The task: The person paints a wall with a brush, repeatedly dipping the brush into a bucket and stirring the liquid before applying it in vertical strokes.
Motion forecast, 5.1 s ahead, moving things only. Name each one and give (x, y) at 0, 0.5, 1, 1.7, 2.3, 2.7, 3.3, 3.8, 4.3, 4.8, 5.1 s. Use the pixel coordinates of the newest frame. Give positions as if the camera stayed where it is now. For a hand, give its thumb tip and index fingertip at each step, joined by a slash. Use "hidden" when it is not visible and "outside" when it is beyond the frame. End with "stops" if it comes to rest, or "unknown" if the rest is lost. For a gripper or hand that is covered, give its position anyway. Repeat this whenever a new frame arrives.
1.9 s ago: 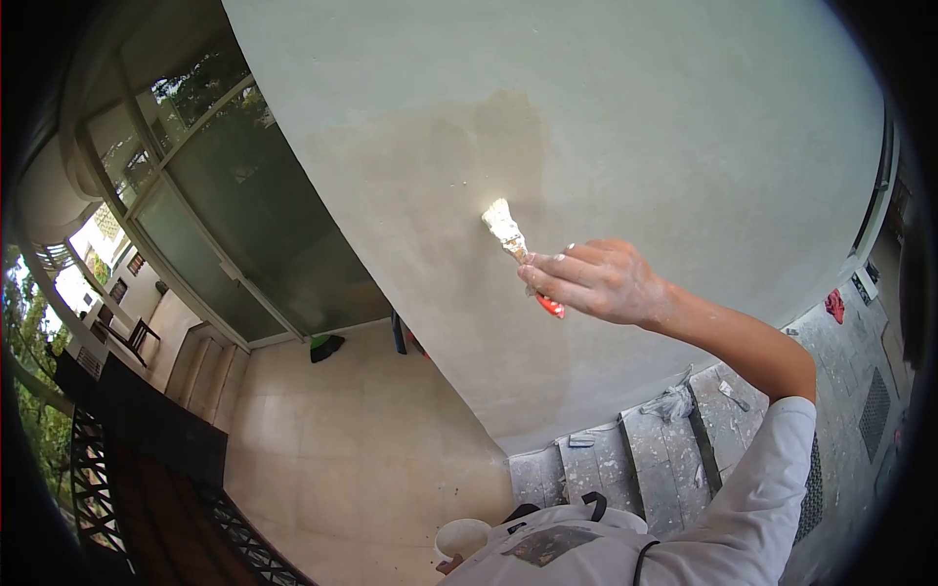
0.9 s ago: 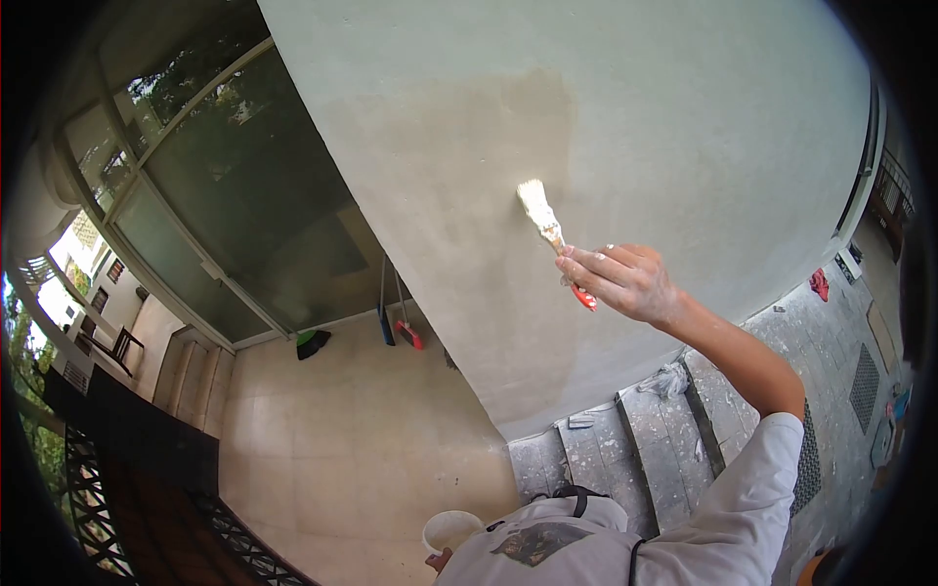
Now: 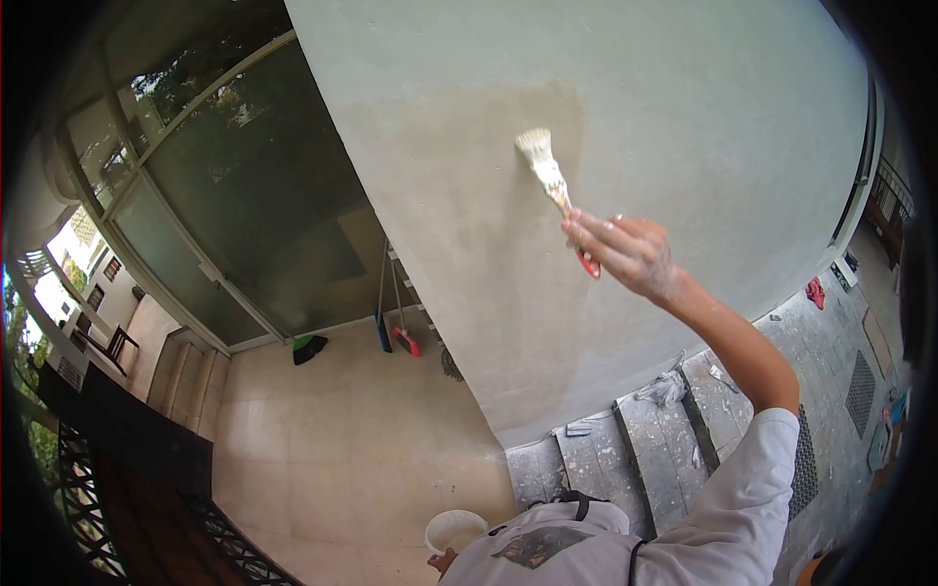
paintbrush with red-tipped handle: (561, 199) (561, 176) (524, 160) (573, 388) (588, 422) (536, 455) (526, 467) (574, 435) (631, 403) (661, 407) (703, 355)
white paint bucket: (456, 533) (454, 535) (454, 534) (455, 540) (470, 500) (498, 462) (518, 460) (526, 456) (581, 420) (671, 397) (676, 394)
left hand: (449, 549)/(432, 553) (447, 549)/(430, 553) (451, 550)/(433, 555) (450, 554)/(434, 557) (457, 513)/(437, 507) (475, 479)/(452, 462) (489, 477)/(469, 454) (492, 475)/(473, 447) (549, 435)/(529, 404) (647, 409)/(623, 377) (645, 410)/(620, 377)
right hand: (586, 241)/(575, 225) (581, 191)/(574, 175) (553, 197)/(536, 184) (592, 379)/(589, 381) (610, 421)/(601, 423) (549, 451)/(547, 445) (525, 471)/(532, 469) (605, 423)/(597, 429) (639, 415)/(635, 407) (665, 410)/(664, 407) (710, 349)/(705, 352)

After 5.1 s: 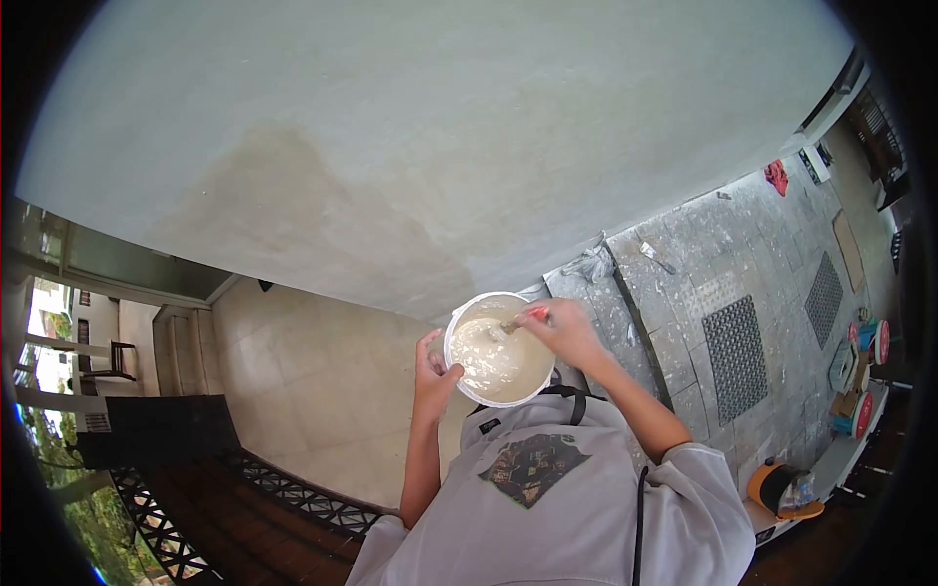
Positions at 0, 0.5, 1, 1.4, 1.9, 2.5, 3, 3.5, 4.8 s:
paintbrush with red-tipped handle: (516, 322) (528, 286) (435, 171) (341, 136) (388, 213) (317, 150) (322, 176) (376, 199) (453, 338)
white paint bucket: (500, 349) (471, 319) (441, 330) (419, 379) (427, 424) (416, 400) (429, 410) (428, 408) (449, 340)
left hand: (459, 369)/(439, 333) (434, 342)/(410, 307) (412, 356)/(387, 335) (412, 397)/(389, 397) (426, 439)/(409, 448) (418, 418)/(399, 423) (429, 428)/(415, 430) (426, 424)/(413, 427) (429, 363)/(412, 356)
right hand: (523, 318)/(523, 316) (565, 266)/(552, 275) (489, 153)/(474, 157) (375, 168)/(354, 142) (423, 241)/(400, 230) (358, 188)/(332, 181) (353, 204)/(331, 181) (411, 235)/(390, 222) (456, 339)/(465, 336)

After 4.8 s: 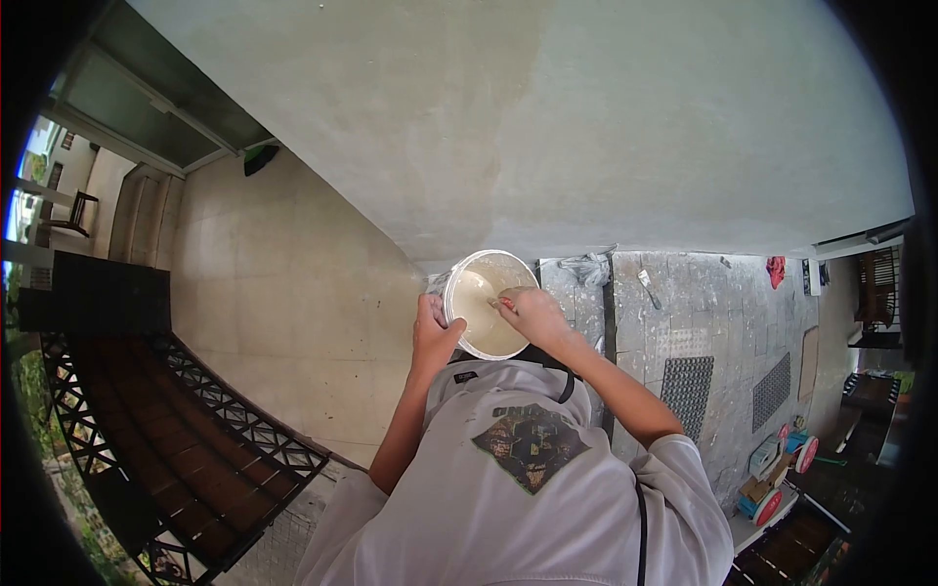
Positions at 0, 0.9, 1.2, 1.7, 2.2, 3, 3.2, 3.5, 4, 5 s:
paintbrush with red-tipped handle: (495, 303) (603, 343) (604, 350) (595, 171) (533, 226) (556, 150) (541, 162) (524, 215) (564, 168) (515, 224)
white paint bucket: (490, 305) (545, 330) (541, 352) (468, 351) (396, 394) (413, 428) (409, 426) (403, 427) (411, 442) (408, 388)
left hand: (460, 321)/(443, 307) (509, 354)/(493, 341) (509, 380)/(492, 369) (441, 382)/(423, 377) (389, 409)/(373, 412) (415, 443)/(414, 445) (414, 444)/(408, 447) (407, 445)/(401, 446) (414, 458)/(411, 460) (404, 405)/(393, 407)
right hand: (500, 306)/(506, 306) (636, 330)/(624, 338) (636, 332)/(623, 342) (633, 179)/(615, 169) (540, 249)/(536, 229) (579, 191)/(575, 161) (565, 201)/(557, 174) (531, 235)/(525, 217) (568, 199)/(571, 172) (519, 244)/(516, 226)

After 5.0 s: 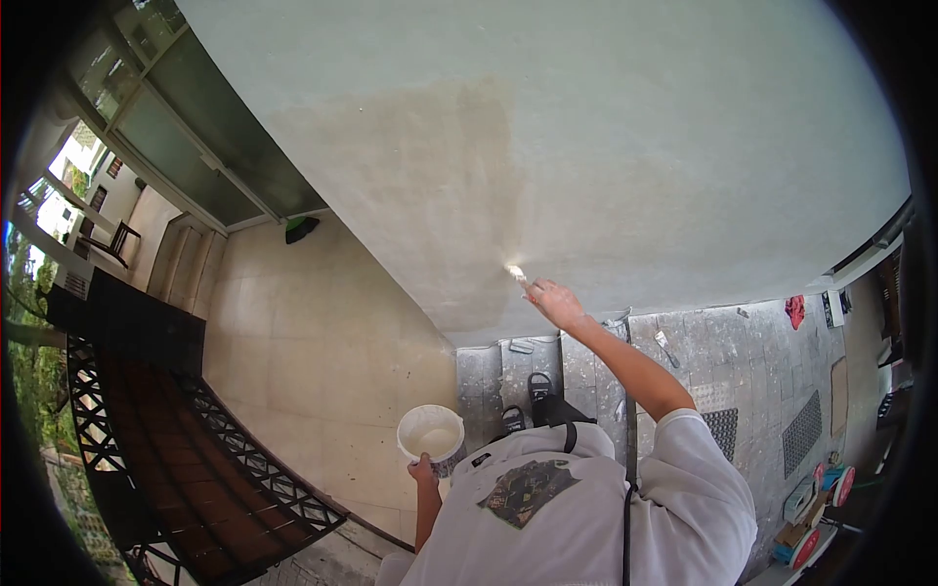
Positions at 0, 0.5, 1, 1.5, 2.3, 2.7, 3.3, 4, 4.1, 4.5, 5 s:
paintbrush with red-tipped handle: (523, 281) (551, 216) (537, 207) (561, 129) (545, 158) (538, 158) (541, 172) (545, 341) (537, 390) (548, 422) (563, 437)
white paint bucket: (432, 438) (441, 427) (443, 409) (444, 409) (443, 399) (440, 400) (445, 396) (472, 390) (485, 393) (544, 423) (568, 442)
left hand: (427, 453)/(417, 456) (431, 444)/(421, 446) (429, 428)/(418, 427) (426, 427)/(416, 426) (422, 420)/(414, 418) (419, 423)/(409, 421) (421, 420)/(410, 416) (445, 415)/(434, 408) (458, 418)/(446, 410) (516, 442)/(505, 437) (537, 463)/(529, 454)
right hand: (527, 299)/(524, 283) (562, 244)/(565, 226) (545, 227)/(560, 231) (568, 164)/(564, 132) (556, 196)/(551, 171) (556, 193)/(545, 167) (562, 197)/(543, 177) (553, 347)/(548, 337) (543, 400)/(543, 389) (553, 438)/(555, 429) (569, 449)/(571, 444)

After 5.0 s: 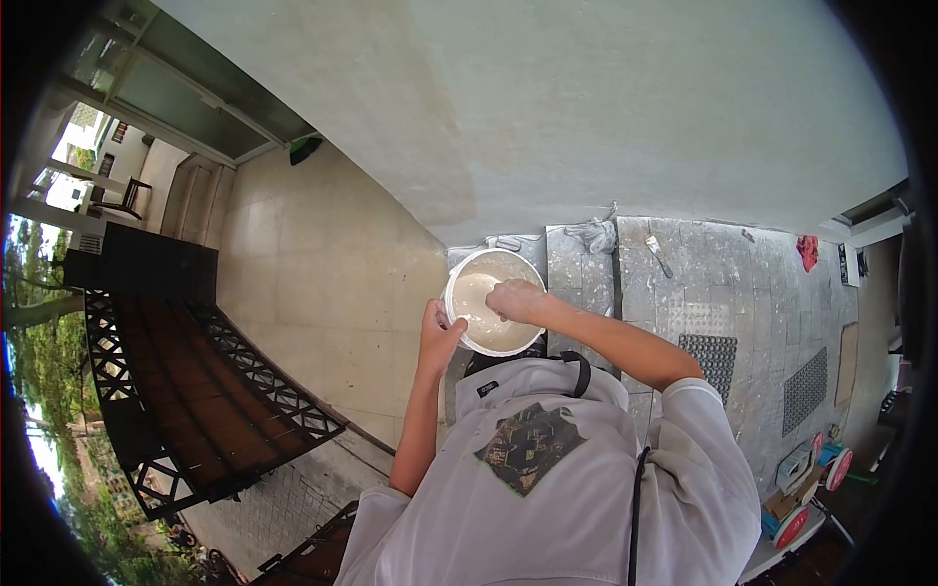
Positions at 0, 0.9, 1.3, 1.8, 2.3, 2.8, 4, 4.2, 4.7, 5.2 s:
paintbrush with red-tipped handle: (494, 299) (535, 277) (503, 271) (457, 233) (474, 176) (473, 166) (488, 199) (481, 185) (474, 162) (477, 184)
white paint bucket: (495, 302) (479, 282) (456, 267) (415, 238) (392, 217) (359, 295) (367, 371) (358, 362) (378, 380) (362, 373)
left hand: (459, 322)/(451, 311) (443, 307)/(435, 298) (424, 288)/(416, 281) (389, 265)/(381, 260) (371, 241)/(363, 240) (346, 315)/(339, 317) (363, 387)/(358, 393) (354, 380)/(349, 386) (369, 397)/(367, 397) (355, 390)/(352, 392)
right hand: (501, 313)/(504, 308) (562, 264)/(557, 270) (523, 275)/(530, 281) (467, 239)/(473, 252) (481, 183)/(480, 199) (471, 169)/(471, 182) (485, 199)/(487, 212) (478, 189)/(476, 201) (474, 171)/(476, 176) (474, 186)/(469, 198)

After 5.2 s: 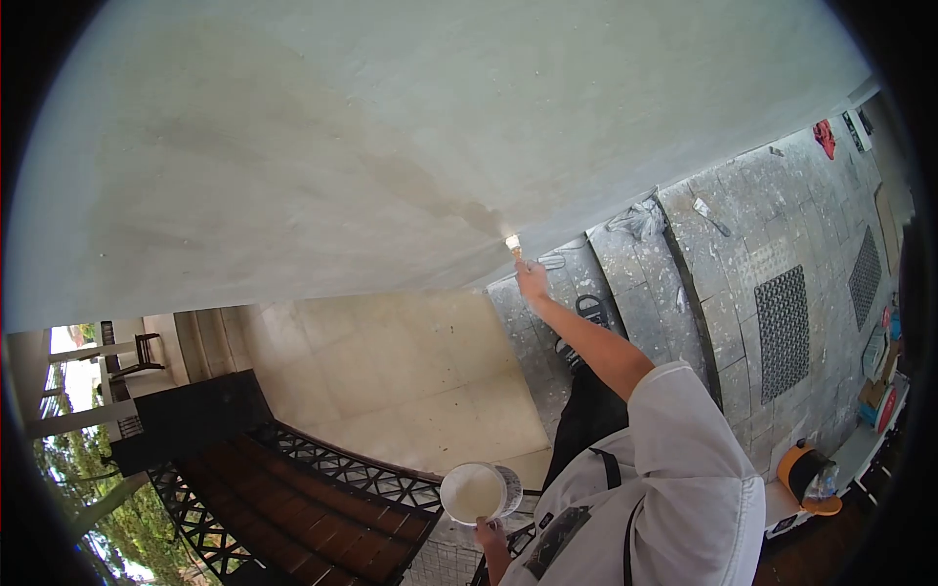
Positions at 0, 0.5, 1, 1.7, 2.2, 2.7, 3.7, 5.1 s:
paintbrush with red-tipped handle: (517, 253) (506, 242) (500, 236) (493, 243) (347, 153) (527, 317) (576, 427) (583, 485)
white paint bucket: (479, 494) (489, 475) (481, 468) (489, 453) (484, 457) (469, 432) (588, 444) (580, 484)
left hand: (482, 515)/(479, 516) (487, 497)/(487, 499) (483, 486)/(483, 490) (492, 468)/(493, 470) (486, 473)/(482, 474) (467, 456)/(456, 454) (560, 474)/(549, 472) (557, 509)/(544, 508)
right hand: (515, 258)/(515, 274) (516, 263)/(518, 270) (547, 253)/(505, 230) (546, 262)/(493, 242) (468, 220)/(344, 170) (538, 323)/(527, 305) (590, 436)/(589, 431) (589, 485)/(594, 469)

